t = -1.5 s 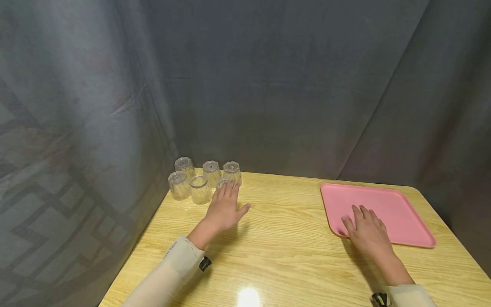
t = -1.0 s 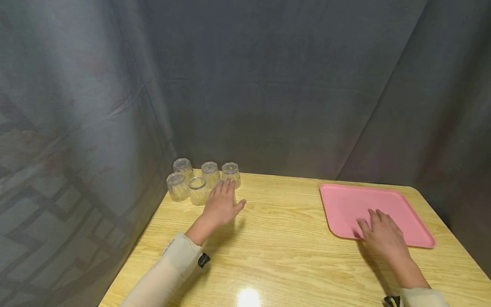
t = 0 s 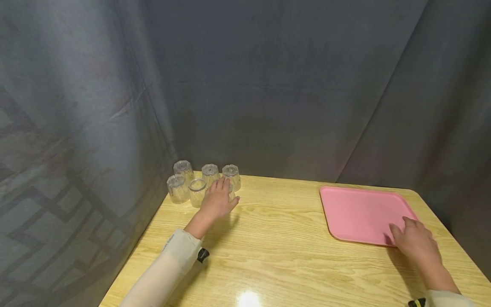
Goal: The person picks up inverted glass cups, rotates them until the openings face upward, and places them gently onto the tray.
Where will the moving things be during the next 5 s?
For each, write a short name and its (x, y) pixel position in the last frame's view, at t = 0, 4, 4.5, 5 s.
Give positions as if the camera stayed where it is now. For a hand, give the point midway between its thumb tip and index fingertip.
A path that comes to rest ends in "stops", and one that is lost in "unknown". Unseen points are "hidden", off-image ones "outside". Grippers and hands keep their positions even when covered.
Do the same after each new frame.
clear faceted glass cup: (229, 193) (235, 197) (240, 197) (244, 194)

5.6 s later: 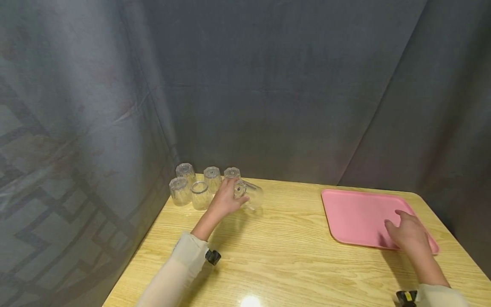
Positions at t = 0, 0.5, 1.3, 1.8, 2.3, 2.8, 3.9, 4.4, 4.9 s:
clear faceted glass cup: (249, 194) (252, 193) (255, 191) (258, 191) (260, 193) (265, 192) (274, 193) (277, 194) (281, 194)
left hand: (246, 188) (248, 187) (250, 186) (252, 187) (254, 188) (258, 188) (266, 190) (270, 190) (271, 191)
right hand: (401, 219) (386, 214) (357, 206) (334, 203) (317, 201) (308, 198) (296, 196) stops

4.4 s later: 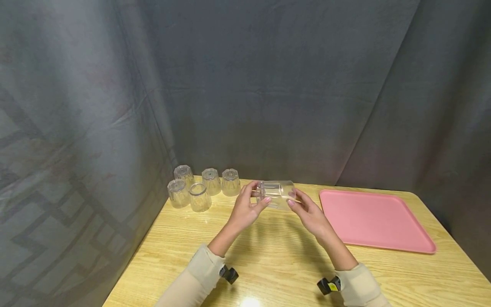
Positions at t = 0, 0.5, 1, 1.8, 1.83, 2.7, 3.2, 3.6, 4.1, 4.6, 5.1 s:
clear faceted glass cup: (275, 194) (279, 195) (281, 195) (285, 194) (285, 194) (290, 195) (293, 194) (298, 195) (305, 196) (313, 196) (322, 197)
left hand: (268, 191) (269, 192) (271, 193) (276, 194) (276, 194) (279, 195) (281, 195) (277, 194) (273, 196) (268, 197) (263, 197)
right hand: (295, 196) (295, 195) (294, 193) (299, 193) (299, 193) (303, 194) (306, 194) (312, 193) (320, 193) (329, 193) (340, 194)

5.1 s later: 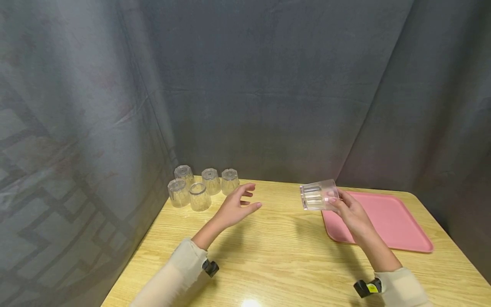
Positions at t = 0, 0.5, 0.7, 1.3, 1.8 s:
clear faceted glass cup: (319, 195) (331, 197) (338, 197) (355, 195) (364, 195)
left hand: (261, 195) (253, 195) (248, 195) (235, 193) (228, 191)
right hand: (337, 192) (350, 193) (357, 194) (378, 193) (388, 193)

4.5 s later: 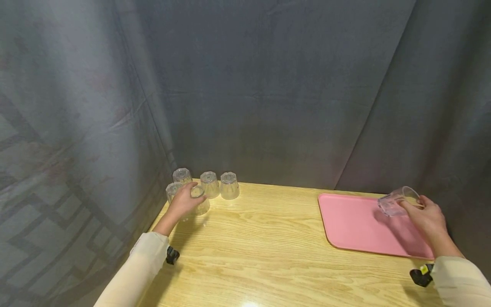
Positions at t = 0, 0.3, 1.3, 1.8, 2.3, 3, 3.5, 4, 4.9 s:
clear faceted glass cup: (398, 202) (400, 202) (406, 204) (408, 205) (407, 206) (405, 207) (402, 206) stops

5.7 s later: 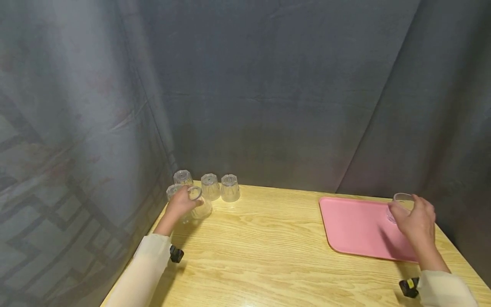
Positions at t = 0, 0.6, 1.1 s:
clear smooth glass cup: (199, 203) (203, 204) (209, 206)
right hand: (412, 202) (397, 206) (387, 211)

